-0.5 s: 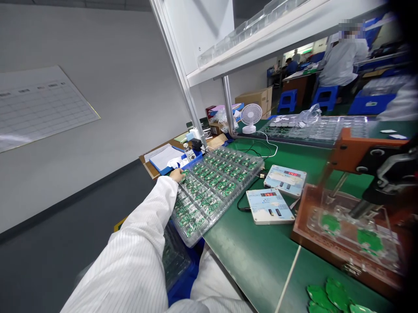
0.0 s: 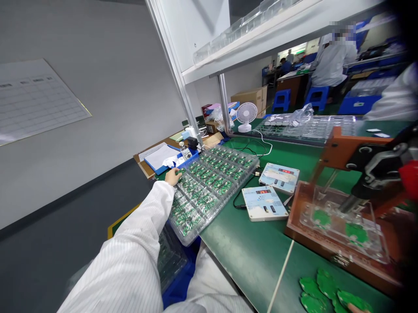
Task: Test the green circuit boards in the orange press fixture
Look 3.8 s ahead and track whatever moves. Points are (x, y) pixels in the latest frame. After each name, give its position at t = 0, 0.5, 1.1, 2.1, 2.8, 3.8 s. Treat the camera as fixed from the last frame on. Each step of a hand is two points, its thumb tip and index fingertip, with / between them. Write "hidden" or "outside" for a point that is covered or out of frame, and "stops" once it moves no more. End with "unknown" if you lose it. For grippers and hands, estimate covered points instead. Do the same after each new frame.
strip of green circuit boards: (178, 175) (232, 200) (322, 297) (316, 289) hidden hidden
left hand: (182, 173)/(180, 172) (231, 202)/(229, 196) (320, 304)/(326, 297) outside/(331, 293) (305, 259)/(285, 264) (304, 255)/(285, 260)

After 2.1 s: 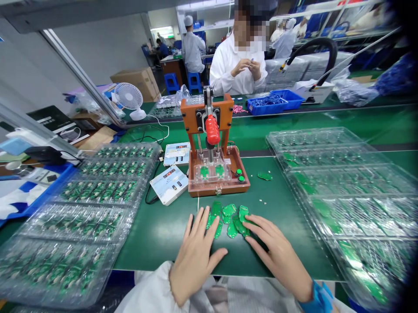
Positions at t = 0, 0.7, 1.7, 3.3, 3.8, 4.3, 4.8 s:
green oval circuit board: (204, 171) (204, 171) (204, 171) (415, 276) (387, 263) hidden hidden
green oval circuit board: (219, 170) (219, 170) (219, 170) outside (392, 271) hidden hidden
left hand: (223, 247)/(219, 217) (203, 209)/(193, 224) (200, 208)/(191, 223) unknown
right hand: (248, 239)/(242, 226) (221, 160)/(224, 124) (231, 90)/(231, 78) outside/(405, 261) (395, 253)/(383, 241) (296, 243)/(287, 236) (239, 218)/(237, 208)

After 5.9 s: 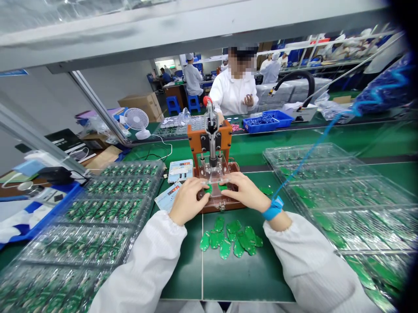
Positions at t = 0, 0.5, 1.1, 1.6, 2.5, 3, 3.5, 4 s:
red press lever handle: (207, 102) (207, 102) (208, 92) (211, 147) (215, 145) stops
left hand: (206, 193)/(209, 190) (220, 213)/(223, 207) (228, 226)/(233, 219) (229, 223)/(234, 218) (188, 194)/(187, 184) (183, 205)/(186, 177) (178, 206)/(179, 176) (178, 208)/(180, 177)
right hand: (222, 192)/(219, 186) (237, 157)/(234, 153) (205, 77)/(194, 72) (217, 165)/(205, 154) (219, 169)/(209, 155) stops

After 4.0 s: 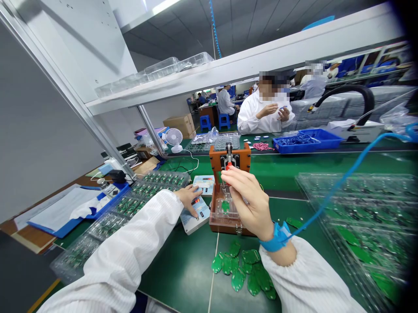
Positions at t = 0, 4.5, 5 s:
red press lever handle: (229, 168) (228, 169) (225, 120)
right hand: (233, 188)/(221, 176) (231, 186)/(221, 176) (224, 109)/(216, 117)

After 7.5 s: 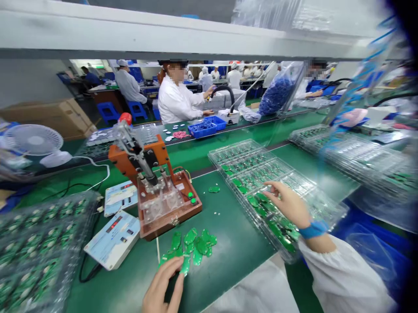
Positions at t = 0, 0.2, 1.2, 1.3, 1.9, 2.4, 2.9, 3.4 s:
red press lever handle: (125, 119) (125, 119) (125, 119) (125, 119) (125, 119) (125, 119) (117, 107) (137, 175)
green oval circuit board: hidden (170, 263) (161, 273) (157, 276) (157, 211) stops
green oval circuit board: hidden (201, 247) (204, 249) (203, 248) (173, 203) (170, 203) stops
left hand: (180, 277)/(182, 267) (163, 274)/(167, 271) (159, 286)/(162, 276) (156, 284)/(158, 274) (158, 215)/(158, 209) (160, 226)/(161, 223) (184, 242)/(186, 233) (184, 241)/(186, 234)
right hand: (263, 192)/(262, 187) (236, 228)/(231, 222) (205, 259)/(200, 250) (205, 255)/(199, 244) (174, 208)/(170, 201) (182, 172)/(179, 168) (102, 84)/(108, 102) (141, 184)/(112, 180)

